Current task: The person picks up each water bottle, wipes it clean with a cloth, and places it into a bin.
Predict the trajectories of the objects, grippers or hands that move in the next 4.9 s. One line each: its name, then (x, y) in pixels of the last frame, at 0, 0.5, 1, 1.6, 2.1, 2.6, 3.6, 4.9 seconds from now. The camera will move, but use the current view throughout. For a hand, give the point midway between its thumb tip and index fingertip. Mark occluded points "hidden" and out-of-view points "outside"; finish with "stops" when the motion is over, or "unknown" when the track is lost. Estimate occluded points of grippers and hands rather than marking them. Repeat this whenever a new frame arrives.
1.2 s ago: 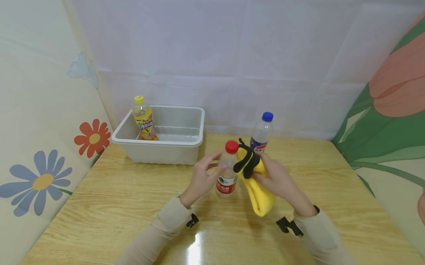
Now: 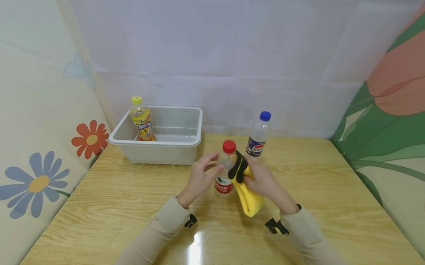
yellow cloth with black trim: (246, 185) (244, 192) (243, 200) (244, 202) (245, 204) (249, 202) (250, 175) (246, 182)
right hand: (246, 167) (246, 175) (243, 182) (242, 183) (242, 187) (247, 185) (257, 163) (247, 167)

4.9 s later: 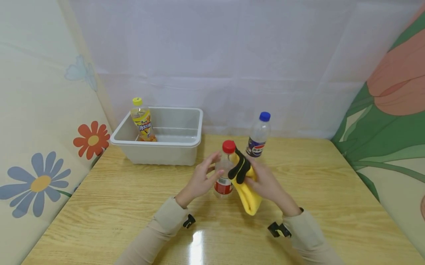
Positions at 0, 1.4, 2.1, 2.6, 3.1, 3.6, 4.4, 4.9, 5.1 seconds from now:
clear bottle with red cap: (224, 171) (224, 171) (222, 171) (216, 169) (203, 166) (188, 160) (175, 150) (169, 138) (165, 128)
yellow cloth with black trim: (246, 183) (242, 196) (267, 199) (268, 204) stops
left hand: (225, 162) (224, 162) (222, 162) (215, 161) (201, 158) (183, 152) (167, 141) (160, 127) (155, 118)
right hand: (247, 167) (242, 178) (263, 187) (263, 197) (260, 200) (248, 179) (217, 151) (202, 145) (199, 143)

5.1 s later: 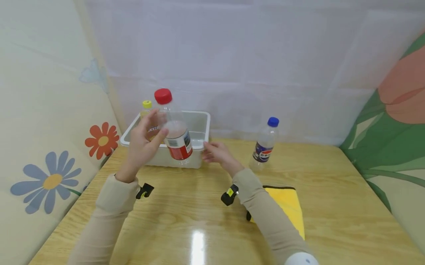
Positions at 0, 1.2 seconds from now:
clear bottle with red cap: (175, 130) (171, 100)
left hand: (166, 120) (165, 83)

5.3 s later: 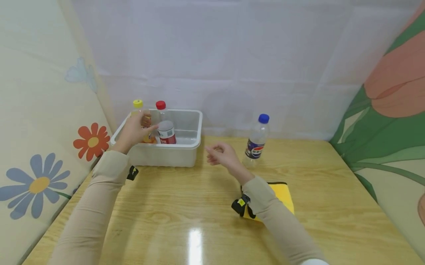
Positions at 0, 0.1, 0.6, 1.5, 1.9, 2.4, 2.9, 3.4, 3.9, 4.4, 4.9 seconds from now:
left hand: (156, 121) (158, 124) (175, 142) (202, 169) (209, 170) (225, 155) (241, 141) (255, 133) (261, 134) (263, 135) (258, 137)
right hand: (210, 150) (212, 153) (222, 163) (249, 186) (259, 194) (262, 206) stops

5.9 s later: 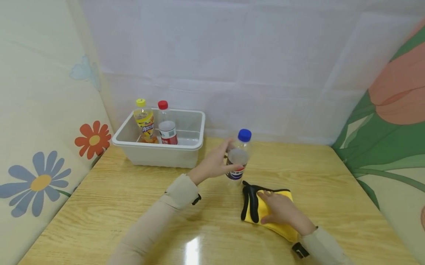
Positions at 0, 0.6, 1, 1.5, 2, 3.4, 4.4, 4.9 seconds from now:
Pepsi bottle with blue cap: (238, 158) (227, 172) (225, 177) stops
yellow cloth with black trim: (268, 209) (270, 209) (269, 208) (270, 202) (264, 190) (247, 182) (244, 187) (241, 195)
left hand: (243, 153) (232, 168) (229, 172) (227, 172) (227, 171) (225, 165) stops
right hand: (265, 211) (265, 208) (266, 202) (268, 194) (268, 183) (250, 172) (242, 174) (240, 181)

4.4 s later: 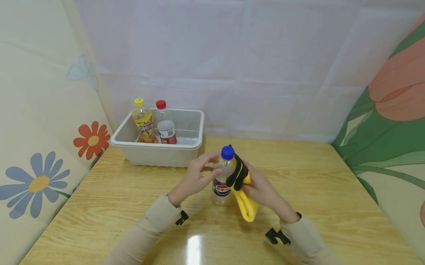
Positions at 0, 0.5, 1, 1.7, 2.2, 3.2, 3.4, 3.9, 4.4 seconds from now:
yellow cloth with black trim: (243, 186) (240, 194) (238, 198) (236, 202) (238, 204) (243, 200) (245, 194) (250, 183) (248, 176)
right hand: (242, 173) (239, 180) (237, 185) (235, 188) (235, 190) (244, 188) (247, 185) (254, 177) (253, 169)

